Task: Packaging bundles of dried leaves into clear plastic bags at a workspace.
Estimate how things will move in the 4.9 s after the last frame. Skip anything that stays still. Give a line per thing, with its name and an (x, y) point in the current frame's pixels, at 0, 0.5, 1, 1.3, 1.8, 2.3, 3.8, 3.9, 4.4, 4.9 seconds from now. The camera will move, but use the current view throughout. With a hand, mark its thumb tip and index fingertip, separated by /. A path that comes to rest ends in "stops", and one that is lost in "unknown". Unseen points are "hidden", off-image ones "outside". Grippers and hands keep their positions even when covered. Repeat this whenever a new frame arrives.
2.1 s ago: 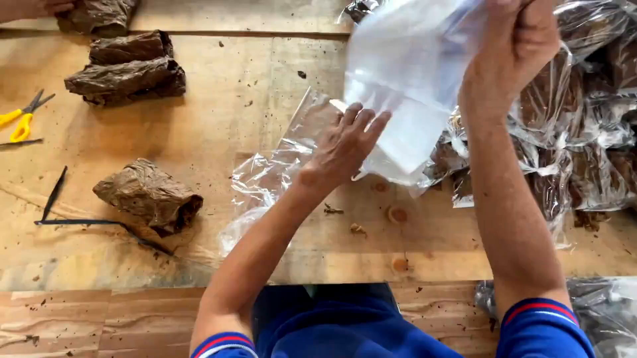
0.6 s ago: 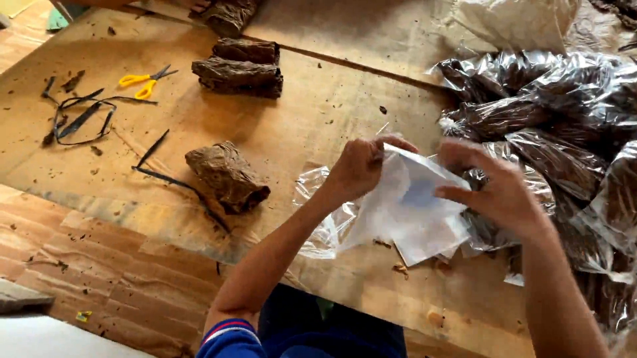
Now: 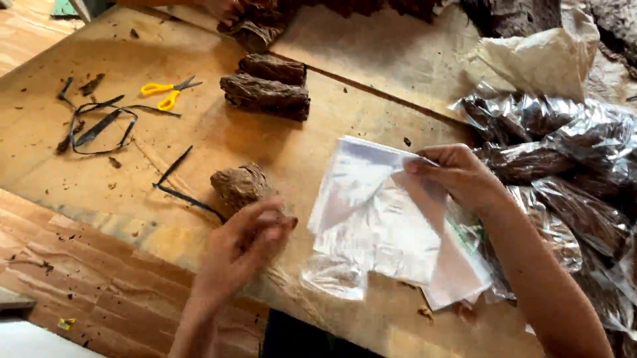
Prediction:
clear plastic bag: (336, 264) (336, 264) (336, 264) (336, 264) (336, 264) (336, 264) (336, 264) (336, 264) (336, 264) (357, 244)
folded stack of plastic bags: (373, 204) (344, 107) hidden hidden hidden hidden hidden hidden hidden hidden
folded stack of plastic bags: (456, 271) (456, 271) (456, 271) (456, 271) (433, 241) (483, 238) (433, 225) (428, 182) (377, 158) (377, 158)
clear wrapper with green print: (468, 242) (468, 242) (468, 242) (468, 242) (459, 222) (516, 236) hidden (450, 245) stops
right hand: (412, 172)/(405, 168) (363, 68)/(357, 81) (384, 148)/(379, 121) (468, 249)/(473, 245) (463, 256)/(481, 262) (509, 260)/(511, 263) (466, 276)/(466, 263) (461, 273)/(463, 253) (348, 301)/(374, 273) (374, 273)/(362, 268)

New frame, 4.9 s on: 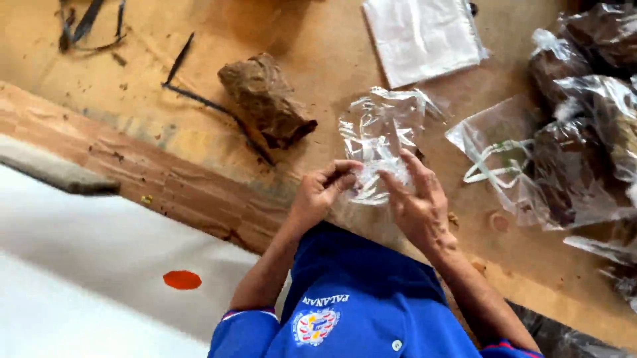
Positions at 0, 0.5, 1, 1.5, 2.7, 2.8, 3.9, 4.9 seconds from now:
rolled bundle of dried leaves: (267, 99) (267, 99) (280, 98) (317, 230) (341, 228) (342, 228) (365, 162) (366, 153)
clear plastic bag: (381, 147) (380, 146) (376, 146) (369, 131) (400, 173) (403, 178) (384, 138) (367, 164)
left hand: (359, 177)/(366, 165) (281, 86)/(304, 62) (260, 105)/(268, 99) (312, 235)/(326, 190) (345, 220)/(352, 193) (348, 221)/(357, 195) (360, 197)/(359, 181) (355, 193)/(355, 192)
right hand: (395, 181)/(381, 176) (394, 181)/(393, 172) (399, 186)/(396, 173) (374, 170)/(371, 153) (374, 239)/(366, 222) (357, 218)/(367, 183) (363, 203)/(374, 179) (397, 236)/(400, 211)

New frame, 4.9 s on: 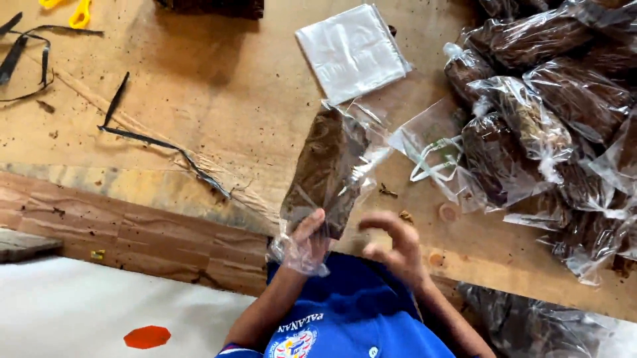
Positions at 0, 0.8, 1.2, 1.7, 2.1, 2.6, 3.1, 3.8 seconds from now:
rolled bundle of dried leaves: (325, 174) (434, 177) (374, 197) (436, 243) (392, 214) (383, 231) (349, 235) (360, 247)
clear plastic bag: (328, 184) (428, 171) (357, 188) (446, 238) (418, 213) (396, 227) (386, 223) (395, 242)
left hand: (321, 213)/(321, 212) (328, 228)/(312, 171) (305, 170)/(301, 156) (449, 230)/(451, 217) (408, 230)/(402, 177) (388, 234)/(381, 213) (360, 235)/(342, 221) (367, 258)/(376, 179)
right hand: (363, 249)/(363, 225) (478, 185)/(467, 165) (518, 251)/(482, 186) (422, 235)/(426, 239) (421, 217)/(425, 201) (451, 207)/(413, 176) (539, 206)/(521, 176) (426, 226)/(398, 229)

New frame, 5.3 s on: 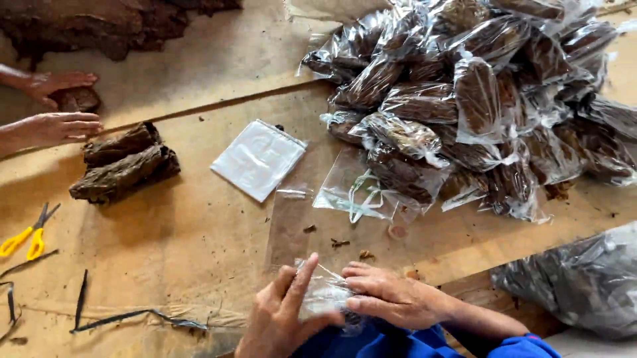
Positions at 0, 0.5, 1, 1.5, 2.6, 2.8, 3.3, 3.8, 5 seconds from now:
rolled bundle of dried leaves: (333, 313) (317, 314) (277, 275) (339, 292) (296, 253) (299, 240) (307, 237) (317, 243) (329, 279)
clear plastic bag: (324, 296) (317, 304) (263, 268) (337, 287) (303, 246) (303, 237) (309, 232) (318, 237) (326, 274)
left hand: (344, 319)/(313, 259) (289, 299)/(300, 317) (342, 324)/(350, 321) (318, 257)/(323, 247) (336, 245)/(331, 239) (325, 243)/(324, 238) (328, 245)/(325, 242) (328, 254)/(328, 249) (325, 281)/(298, 250)
right hand: (351, 305)/(336, 293) (344, 305)/(343, 297) (331, 334)/(318, 327) (328, 261)/(324, 267) (340, 232)/(336, 225) (333, 240)/(331, 234) (337, 247)/(335, 246) (341, 245)/(341, 252) (350, 282)/(346, 267)

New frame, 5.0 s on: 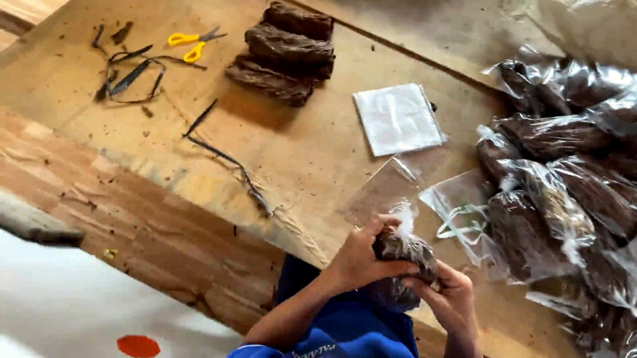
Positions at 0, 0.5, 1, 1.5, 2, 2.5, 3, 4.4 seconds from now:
rolled bundle of dried leaves: (401, 266) (390, 266) (382, 263) (380, 246) outside outside stops
clear plastic bag: (401, 261) (390, 259) (380, 256) (379, 239) outside outside stops
left hand: (412, 268)/(403, 224) (406, 253)/(389, 225) (396, 246)/(382, 221) (363, 222)/(348, 183) (369, 227)/(367, 198) (378, 242)/(381, 224) (368, 201)/(338, 138) (283, 234)/(288, 221)
right hand: (406, 282)/(411, 268) (396, 292)/(400, 273) (390, 286)/(392, 271) (407, 274)/(410, 250) outside (409, 134)/(438, 109) (457, 103)/(453, 85) (402, 130)/(448, 116)

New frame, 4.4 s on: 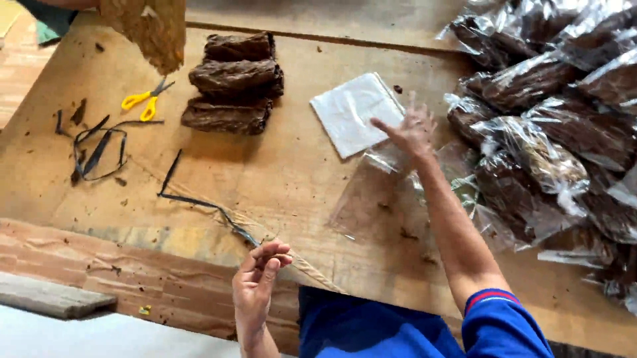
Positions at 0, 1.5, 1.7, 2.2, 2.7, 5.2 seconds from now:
folded stack of plastic bags: (358, 114) (369, 75) (363, 111) (365, 105) (359, 112) (359, 112)
flat clear plastic sleeve: (365, 194) (371, 160) (359, 201) stops
left hand: (275, 260)/(277, 245) (296, 229)/(297, 217) (298, 228)/(300, 216) (298, 228)/(300, 215) (287, 226)/(288, 213) (453, 142)/(438, 96)
right hand: (370, 120)/(415, 91) (383, 82)/(389, 72) (390, 105)/(397, 115) (398, 87)/(403, 90) (397, 66)/(396, 72) unknown

